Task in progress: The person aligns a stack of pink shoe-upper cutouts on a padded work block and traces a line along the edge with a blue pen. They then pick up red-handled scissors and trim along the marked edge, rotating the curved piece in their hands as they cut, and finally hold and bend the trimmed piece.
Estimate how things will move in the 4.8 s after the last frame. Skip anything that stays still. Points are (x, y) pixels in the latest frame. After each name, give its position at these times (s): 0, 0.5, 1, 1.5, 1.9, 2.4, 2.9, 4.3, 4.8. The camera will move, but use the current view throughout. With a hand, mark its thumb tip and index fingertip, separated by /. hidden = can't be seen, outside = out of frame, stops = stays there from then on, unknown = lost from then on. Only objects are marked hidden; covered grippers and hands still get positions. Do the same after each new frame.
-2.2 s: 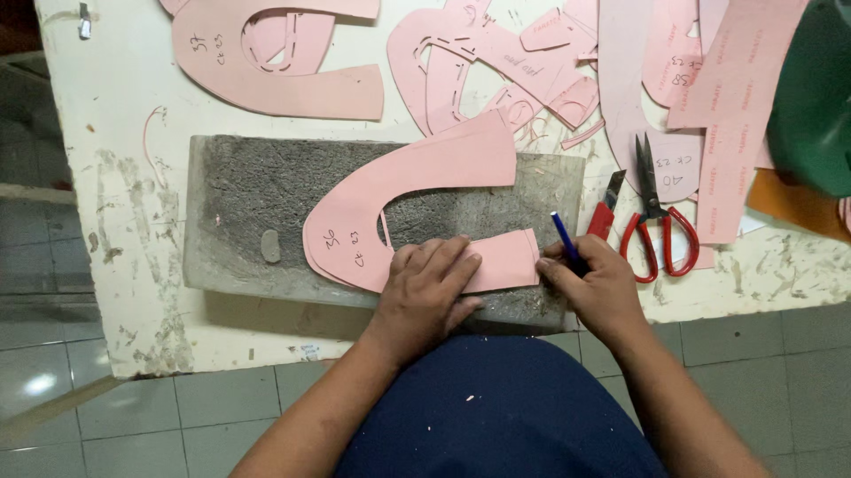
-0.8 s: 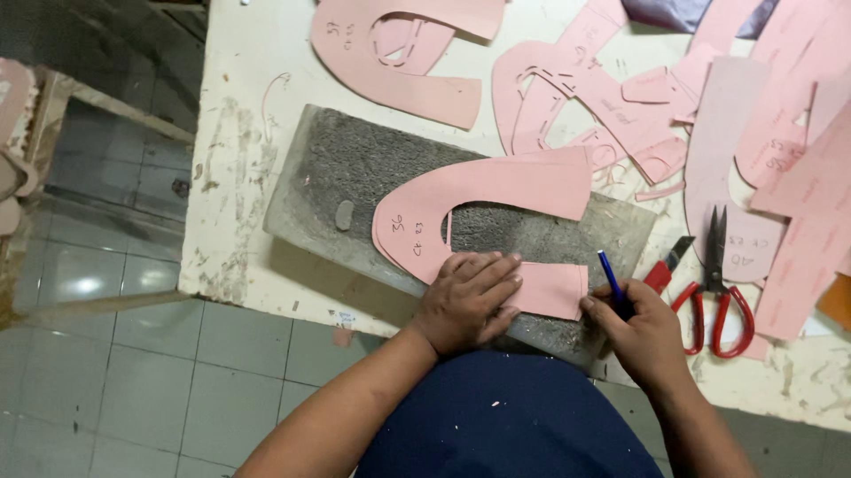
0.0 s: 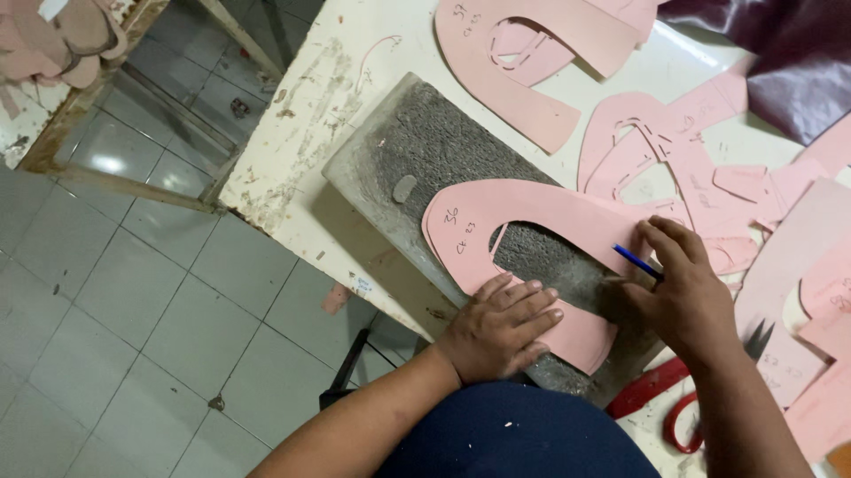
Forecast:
stack of pink U-shaped shoe-upper cutouts marked 36: (495, 204) (456, 188) (433, 214) (478, 244) (485, 233) (490, 246) (493, 244) (472, 262) (466, 269)
blue pen: (644, 266) (590, 234) (601, 301) (592, 394) (597, 379) (598, 386) (599, 384) (564, 399) (556, 405)
left hand: (545, 350)/(558, 313) (502, 318)/(512, 284) (476, 342)/(485, 309) (517, 376)/(527, 345) (523, 361)/(533, 332) (527, 371)/(534, 342) (530, 373)/(538, 343) (447, 342)/(472, 330) (468, 371)/(487, 353)
right hand: (616, 283)/(648, 224) (565, 251)/(593, 202) (570, 297)/(579, 280) (563, 401)/(572, 374) (568, 384)/(579, 364) (570, 392)/(581, 372) (574, 394)/(587, 366) (545, 410)/(558, 381) (537, 417)/(550, 388)

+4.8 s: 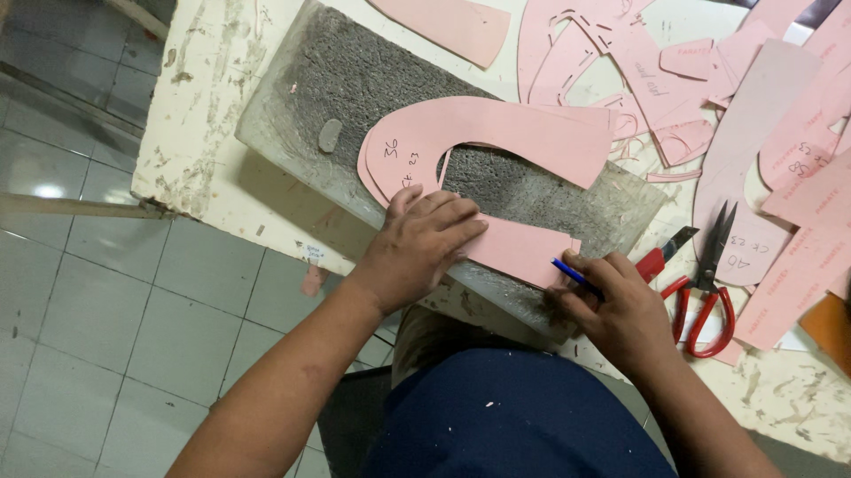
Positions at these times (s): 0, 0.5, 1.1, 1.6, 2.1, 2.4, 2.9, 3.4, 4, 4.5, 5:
stack of pink U-shaped shoe-upper cutouts marked 36: (439, 130) (456, 124) (454, 142) (458, 122) (505, 64) (520, 59) (517, 69) (512, 65) (528, 80) outside outside
blue pen: (577, 276) (603, 275) (613, 274) (631, 238) (634, 216) (646, 207) (649, 204) (658, 196) (693, 249) (687, 285) (648, 125)
left hand: (464, 255)/(482, 228) (489, 257)/(510, 222) (503, 278)/(517, 239) (512, 272)/(510, 226) (538, 224)/(546, 234) (550, 215)/(558, 221) (546, 223)/(557, 230) (541, 219)/(550, 229) (536, 242)/(546, 241) (583, 251)/(593, 259) (389, 15)/(407, 39)
right hand: (557, 295)/(567, 259) (578, 293)/(590, 255) (583, 299)/(603, 249) (593, 263)/(608, 252) (593, 239)/(600, 214) (615, 226)/(601, 206) (618, 223)/(602, 223) (626, 218)/(607, 214) (637, 271)/(625, 262) (634, 334)/(703, 206) (550, 135)/(567, 128)

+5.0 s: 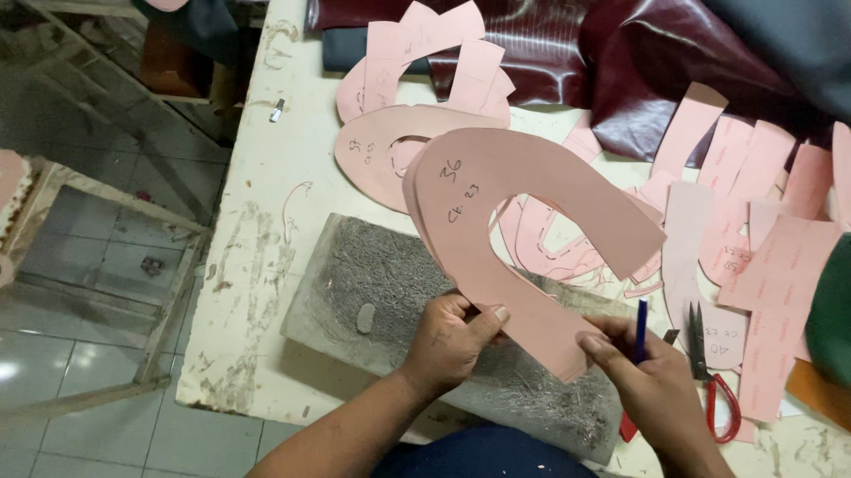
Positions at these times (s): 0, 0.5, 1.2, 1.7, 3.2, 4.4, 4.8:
stack of pink U-shaped shoe-upper cutouts marked 36: (497, 175) (517, 181) (488, 152) (429, 132) (447, 209) (479, 187) (479, 187)
blue pen: (640, 332) (624, 361) (565, 342) (607, 335) (608, 340) (660, 355) (627, 353)
left hand: (502, 312)/(510, 318) (470, 225)/(480, 224) (500, 290)/(509, 286) (462, 279)/(473, 285) (521, 341)/(546, 304) (547, 315)/(570, 294) (539, 311)/(569, 294)
right hand: (589, 343)/(592, 329) (571, 355)/(565, 349) (508, 350)/(557, 290) (529, 329)/(538, 316) (558, 341)/(562, 335) (638, 331)/(616, 320) (602, 325)/(608, 312)

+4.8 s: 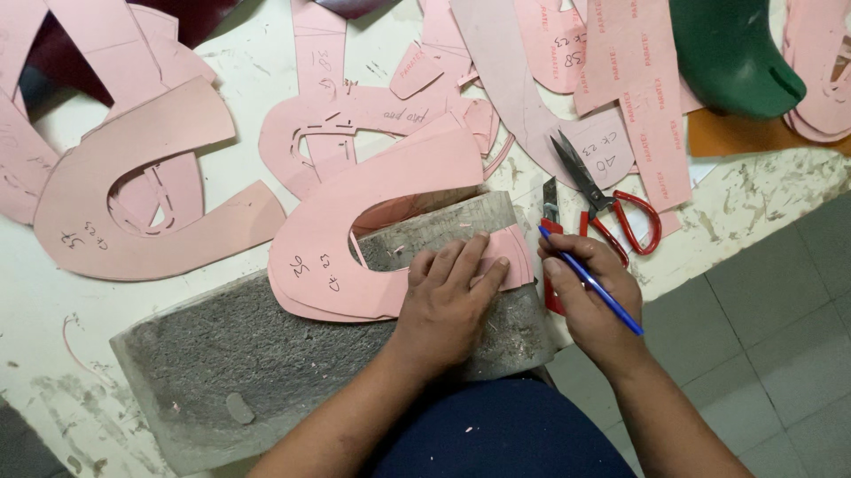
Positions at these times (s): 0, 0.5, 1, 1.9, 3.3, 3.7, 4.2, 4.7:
stack of pink U-shaped shoe-upper cutouts marked 36: (335, 215) (371, 198) (371, 203) (369, 209) (365, 206) (369, 204) (361, 210) (353, 208)
blue pen: (590, 280) (600, 256) (597, 261) (565, 237) (562, 222) (564, 219) (559, 225) (616, 241)
left hand: (484, 296)/(501, 260) (521, 267)/(530, 233) (520, 268)/(530, 236) (508, 281)/(516, 245) (411, 300)/(406, 279) (446, 306)/(455, 275) (517, 273)/(509, 242) (508, 272)/(509, 243)
right hand: (552, 266)/(550, 245) (560, 247)/(566, 224) (561, 245)/(566, 226) (545, 244)/(557, 223) (538, 243)/(552, 220) (541, 241)/(555, 219) (538, 245)/(546, 229) (585, 239)/(580, 227)

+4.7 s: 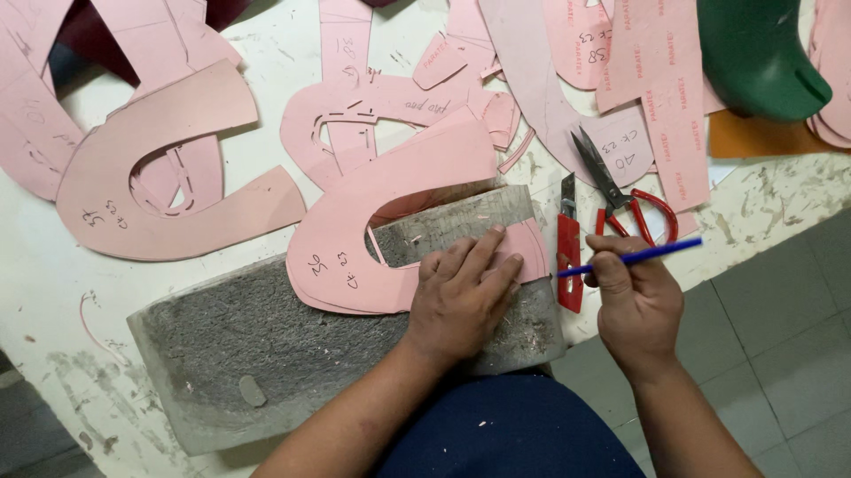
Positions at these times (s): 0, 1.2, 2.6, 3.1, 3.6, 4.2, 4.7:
stack of pink U-shaped shoe-upper cutouts marked 36: (351, 212) (351, 215) (350, 213) (359, 214) (375, 210) (394, 269) (412, 262)
blue pen: (630, 258) (575, 252) (589, 302) (580, 262) (586, 245) (588, 291) (560, 248)
left hand: (512, 286)/(515, 255) (516, 285)/(514, 255) (511, 284)/(515, 253) (515, 290)/(520, 259) (352, 216)/(337, 177) (384, 277)/(379, 249) (420, 281)/(405, 243)
right hand: (597, 255)/(591, 241) (551, 263)/(547, 249) (570, 294)/(568, 281) (555, 275)/(570, 245) (549, 268)/(574, 247) (557, 312)/(573, 287) (553, 261)/(548, 238)

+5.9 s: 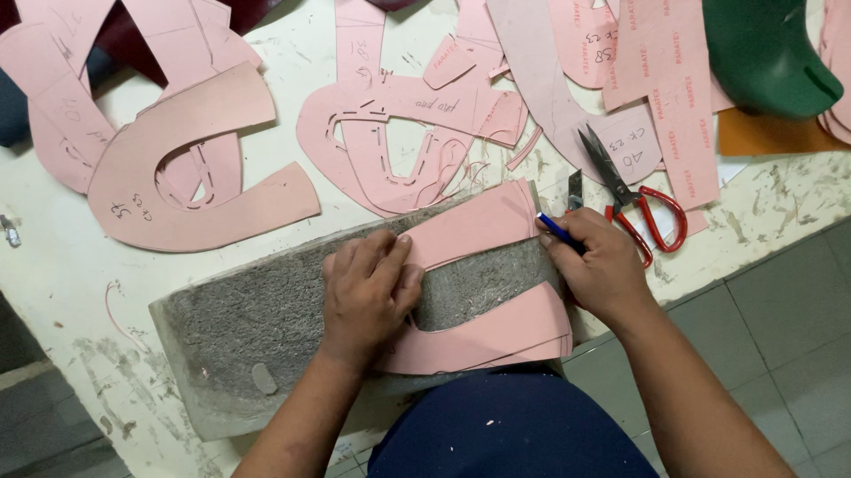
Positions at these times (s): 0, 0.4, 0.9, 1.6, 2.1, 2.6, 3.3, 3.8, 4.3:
stack of pink U-shaped shoe-upper cutouts marked 36: (412, 250) (417, 255) (417, 255) (421, 265) (427, 268) (434, 263) (416, 286) (420, 278) (426, 270)
blue pen: (561, 234) (562, 235) (565, 238) (574, 231) (586, 225) (582, 227) (587, 228) (596, 220) (588, 224)
left hand: (415, 270)/(404, 239) (421, 275)/(408, 244) (421, 278)/(408, 250) (419, 285)/(412, 260) (439, 298)/(414, 260) (446, 277)/(435, 251) (389, 321)/(383, 303) (378, 352)/(369, 344) (443, 285)/(433, 258)
right hand: (545, 238)/(547, 231) (547, 240)/(550, 237) (550, 242)/(554, 238) (546, 243)/(561, 237) (558, 239)/(573, 233) (555, 238)/(568, 234) (560, 240)/(575, 234) (564, 231)/(584, 231) (558, 236)/(575, 230)

